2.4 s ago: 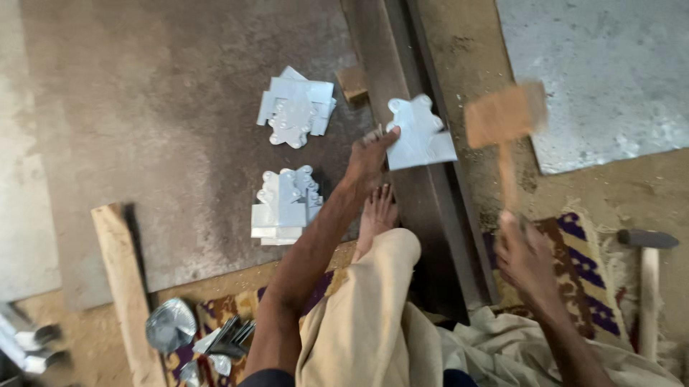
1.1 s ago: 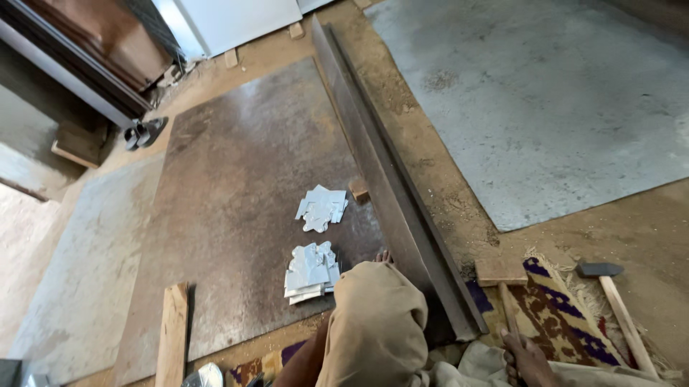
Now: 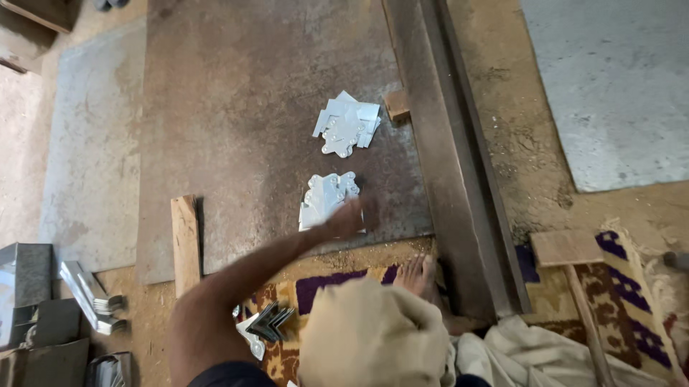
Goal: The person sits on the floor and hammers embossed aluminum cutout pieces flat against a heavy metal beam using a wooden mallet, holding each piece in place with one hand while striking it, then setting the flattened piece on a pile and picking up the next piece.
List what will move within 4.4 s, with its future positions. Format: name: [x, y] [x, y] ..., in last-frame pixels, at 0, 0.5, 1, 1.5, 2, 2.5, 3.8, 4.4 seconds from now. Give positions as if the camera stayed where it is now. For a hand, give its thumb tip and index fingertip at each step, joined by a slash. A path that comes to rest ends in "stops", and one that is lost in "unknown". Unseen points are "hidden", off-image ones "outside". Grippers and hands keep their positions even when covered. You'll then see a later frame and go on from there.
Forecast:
wooden mallet: [572, 267] [572, 267] [572, 267] [572, 267] [569, 265] [529, 177] [507, 135] [591, 114]
embossed aluminum cutout: [347, 125] [351, 124] [356, 130] [415, 152] [428, 162] stops
left hand: [383, 222]/[377, 195] [356, 144]/[320, 117] [353, 160]/[351, 108] [411, 149]/[416, 142] [432, 157]/[434, 143] [431, 158]/[433, 145] [438, 159]/[434, 157] [435, 159]/[429, 158]
right hand: [485, 292]/[478, 293] [439, 280]/[432, 265] [425, 280]/[413, 274] outside [582, 337]/[587, 364] [526, 262]/[524, 278] [536, 203]/[525, 228] [544, 215]/[546, 227]

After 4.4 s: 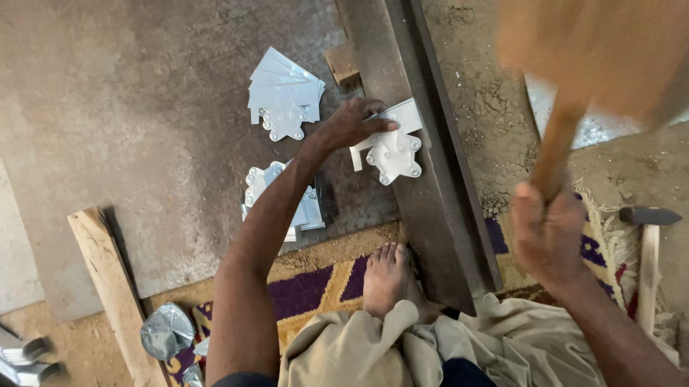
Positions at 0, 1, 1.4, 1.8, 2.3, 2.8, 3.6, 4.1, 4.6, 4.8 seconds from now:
wooden mallet: [581, 81] [500, 148] [538, 108] [532, 86] [548, 91] [478, 99] [496, 108] [459, 129] [504, 131] [514, 134]
embossed aluminum cutout: [391, 141] [382, 108] [382, 112] [384, 112] [384, 112] [383, 111] [384, 116] [381, 118] [409, 117] [412, 116]
left hand: [394, 127]/[386, 124] [386, 127]/[386, 123] [386, 129]/[387, 127] [385, 129]/[388, 124] [387, 128]/[389, 129] [388, 129]/[390, 131] [387, 135]/[390, 138] [364, 149]/[379, 152] [386, 118]/[389, 116] [385, 116]/[391, 116]
right hand: [517, 190]/[516, 198] [493, 217]/[490, 239] [528, 208]/[506, 227] [523, 179]/[499, 202] [513, 174]/[487, 203] [483, 185]/[494, 195] [496, 170]/[481, 200] [475, 185]/[473, 219] [496, 204]/[495, 222] [507, 204]/[501, 225]

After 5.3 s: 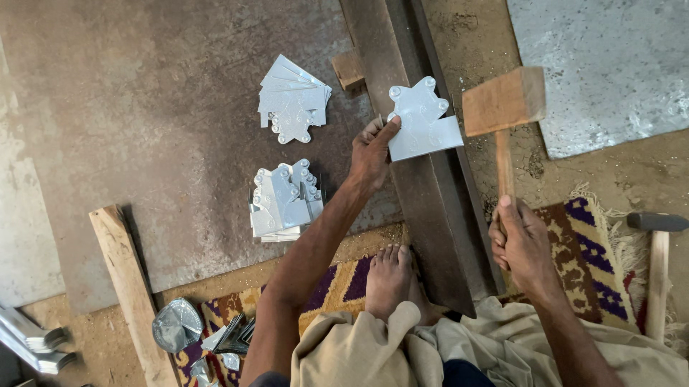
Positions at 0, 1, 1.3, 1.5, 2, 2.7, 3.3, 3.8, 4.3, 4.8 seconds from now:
wooden mallet: [503, 124] [466, 64] [479, 85] [480, 109] [466, 141] [525, 125] [483, 115] [555, 240] [553, 244] [556, 248]
embossed aluminum cutout: [422, 120] [423, 121] [423, 121] [422, 121] [419, 121] [423, 122] [422, 121] [285, 205] stops
left hand: [395, 122]/[398, 125] [397, 120]/[398, 126] [397, 118]/[399, 119] [397, 117]/[398, 122] [398, 120]/[399, 124] [399, 121]/[401, 125] [401, 117]/[404, 122] [277, 203]/[248, 203] [305, 144]/[299, 93] [301, 107]/[299, 88]
right hand: [506, 201]/[495, 223] [472, 155]/[468, 156] [488, 177]/[478, 190] [495, 192]/[486, 216] [494, 215]/[495, 232] [512, 202]/[509, 182] [494, 195]/[499, 223] [541, 295]/[548, 310] [530, 302]/[537, 313] [532, 304]/[534, 316]

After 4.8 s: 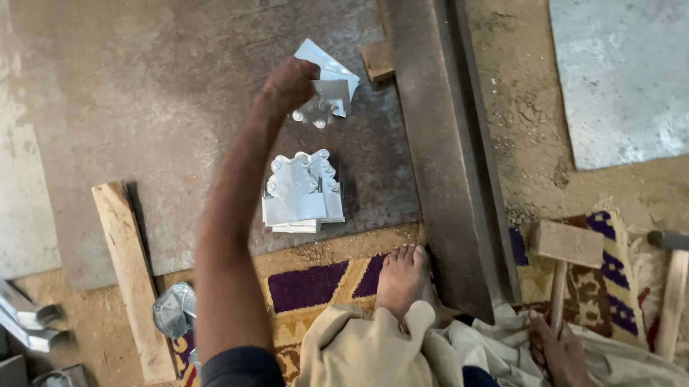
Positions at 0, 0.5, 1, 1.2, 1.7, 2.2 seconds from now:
wooden mallet: [564, 260] [579, 225] [617, 127] [621, 146] [510, 100] [597, 100]
embossed aluminum cutout: [320, 102] [420, 146] [417, 147] [419, 147] stops
left hand: [318, 95]/[318, 75] [420, 132]/[421, 112] [414, 134]/[416, 116] [415, 135]/[417, 117] [417, 137]/[416, 121] [419, 134]/[413, 130]
right hand: [535, 314]/[536, 325] [548, 295]/[541, 313] [574, 254]/[548, 263] [535, 209]/[517, 229] [519, 188]/[505, 214] [558, 189]/[526, 209]

